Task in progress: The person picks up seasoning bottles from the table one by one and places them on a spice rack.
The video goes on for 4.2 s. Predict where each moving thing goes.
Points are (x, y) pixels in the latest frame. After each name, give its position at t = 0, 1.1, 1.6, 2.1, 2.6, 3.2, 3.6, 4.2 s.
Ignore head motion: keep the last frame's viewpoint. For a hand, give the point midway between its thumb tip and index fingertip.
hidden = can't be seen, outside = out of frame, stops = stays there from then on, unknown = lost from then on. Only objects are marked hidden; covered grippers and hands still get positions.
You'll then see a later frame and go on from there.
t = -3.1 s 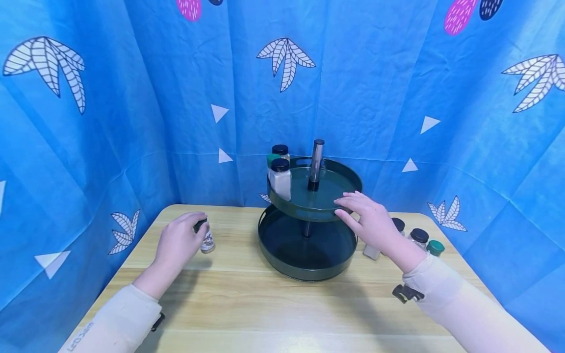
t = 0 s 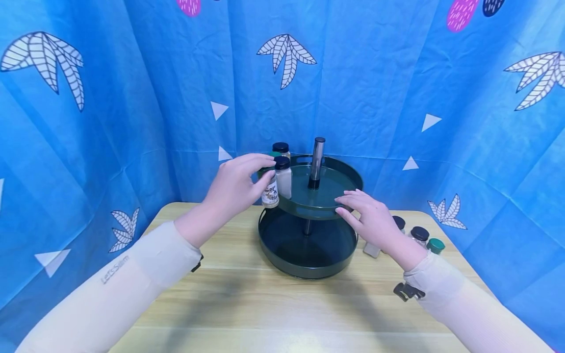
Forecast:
green-capped seasoning bottle with white label: (269, 189) (289, 181) stops
left hand: (271, 169) (291, 159) (292, 166) (295, 172) (295, 175) (296, 176) (295, 174) (292, 180)

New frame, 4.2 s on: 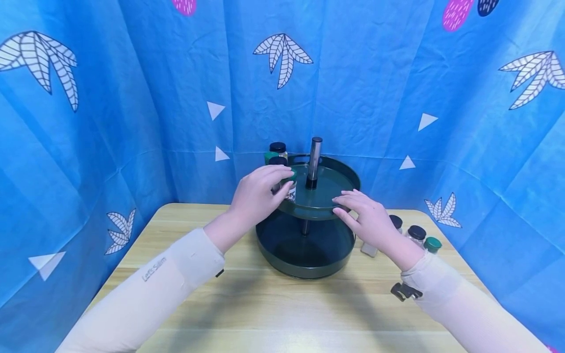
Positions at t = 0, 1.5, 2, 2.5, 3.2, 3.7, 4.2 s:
left hand: (290, 180) (280, 216) (279, 225) (278, 231) (275, 245) (274, 250) (273, 257)

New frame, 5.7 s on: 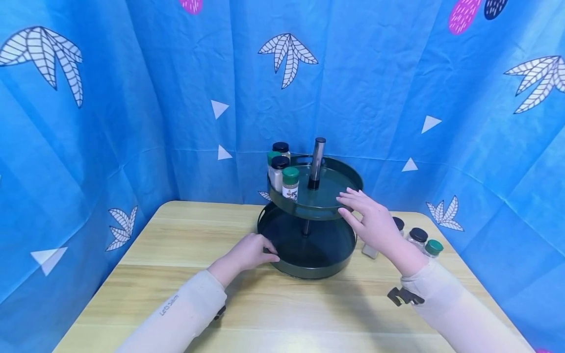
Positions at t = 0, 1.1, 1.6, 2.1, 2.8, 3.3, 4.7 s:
right hand: (335, 206) (351, 214) (358, 221) (367, 231) stops

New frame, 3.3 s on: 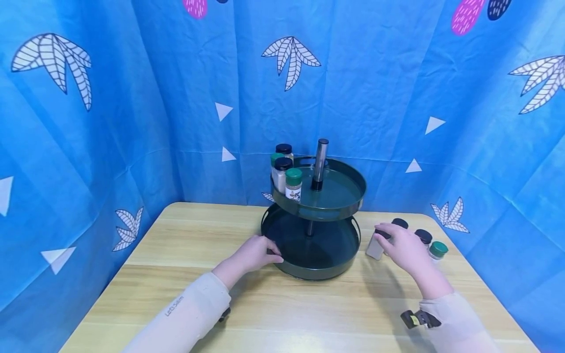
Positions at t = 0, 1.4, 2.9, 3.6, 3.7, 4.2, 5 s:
square glass spice jar with black lid: (377, 245) (378, 245) (380, 250) (374, 247) (372, 247) (365, 246) (347, 247)
right hand: (373, 231) (374, 231) (376, 235) (370, 231) (369, 231) (360, 229) (341, 230)

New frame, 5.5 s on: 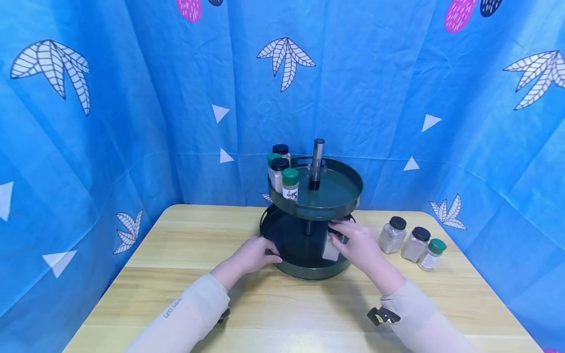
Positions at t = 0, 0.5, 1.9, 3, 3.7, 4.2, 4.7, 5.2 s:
square glass spice jar with black lid: (332, 245) (319, 250) (298, 252) stops
right hand: (326, 231) (313, 237) (289, 244) (286, 248) (291, 247) (298, 248) (307, 249) (319, 246)

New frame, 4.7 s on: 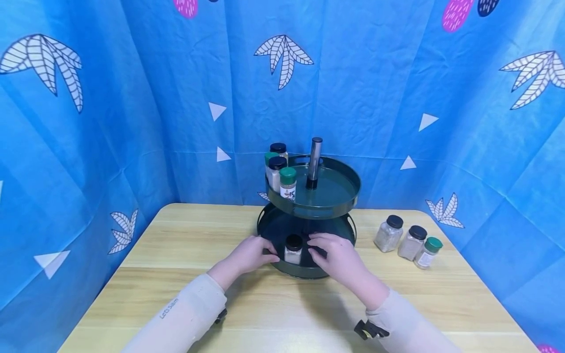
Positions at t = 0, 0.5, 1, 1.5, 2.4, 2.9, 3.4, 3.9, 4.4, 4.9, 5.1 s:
right hand: (305, 248) (317, 245) (334, 243) (353, 235) (371, 225) (378, 223) (383, 222) stops

